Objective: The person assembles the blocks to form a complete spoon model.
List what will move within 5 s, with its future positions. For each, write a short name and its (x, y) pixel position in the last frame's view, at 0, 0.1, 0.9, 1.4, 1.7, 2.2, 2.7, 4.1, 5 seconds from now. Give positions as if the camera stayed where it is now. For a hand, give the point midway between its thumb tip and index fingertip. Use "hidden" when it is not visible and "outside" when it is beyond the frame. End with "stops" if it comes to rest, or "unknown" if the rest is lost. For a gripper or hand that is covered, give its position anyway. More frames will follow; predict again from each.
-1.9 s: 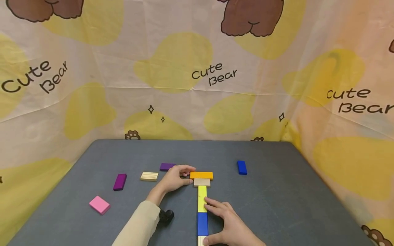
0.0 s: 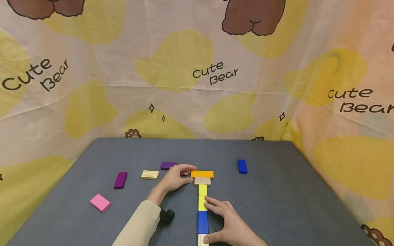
right hand: (199, 221) (199, 221) (200, 220) (200, 219) (200, 218) (201, 218) (200, 218) (251, 163) (243, 166)

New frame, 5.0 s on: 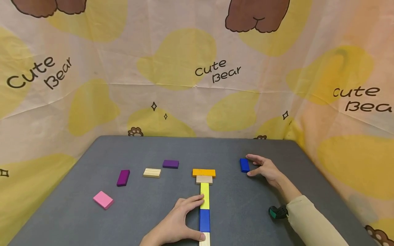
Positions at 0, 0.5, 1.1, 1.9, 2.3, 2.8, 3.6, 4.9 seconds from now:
blue block: (244, 165) (245, 165) (245, 165) (234, 161) (220, 161) (214, 163) stops
right hand: (245, 165) (245, 165) (245, 166) (234, 161) (219, 161) (214, 163) (214, 163) (219, 167)

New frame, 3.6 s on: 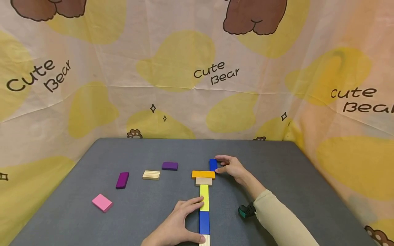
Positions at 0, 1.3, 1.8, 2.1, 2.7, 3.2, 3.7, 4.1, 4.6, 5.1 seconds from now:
left hand: (204, 220) (203, 219) (203, 219) (203, 218) (200, 216) (142, 187) (97, 194) (100, 200) (99, 201) (101, 198)
right hand: (213, 165) (218, 168) (208, 201) (202, 214) (200, 217) stops

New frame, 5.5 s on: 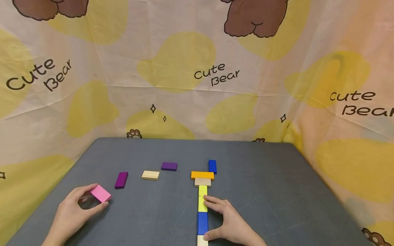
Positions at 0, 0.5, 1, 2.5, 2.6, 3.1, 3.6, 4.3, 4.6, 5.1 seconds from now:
pink block: (101, 193) (105, 192) (114, 188) (187, 162) (187, 162) (190, 163) (192, 165) stops
left hand: (100, 195) (103, 193) (115, 190) (184, 162) (185, 162) (187, 163) (189, 165) (186, 166) (168, 164) (150, 175)

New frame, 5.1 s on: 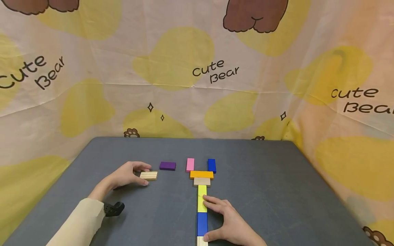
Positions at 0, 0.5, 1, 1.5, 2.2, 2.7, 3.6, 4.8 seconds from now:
striped natural wood block: (148, 176) (148, 175) (149, 175) (149, 175) (177, 161) (203, 168) stops
left hand: (147, 175) (147, 176) (147, 176) (147, 176) (173, 163) (199, 166) stops

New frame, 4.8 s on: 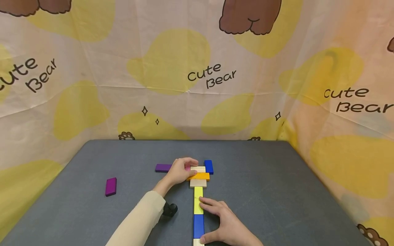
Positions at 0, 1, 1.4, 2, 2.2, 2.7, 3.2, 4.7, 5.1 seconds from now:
dark violet block: (163, 168) (163, 168) (162, 166) (162, 166) (163, 166) (163, 166) (163, 166) (164, 164) (176, 160)
left hand: (195, 168) (162, 164) (159, 165) (158, 165) (158, 165) (159, 166) (159, 166) (160, 165) (172, 161)

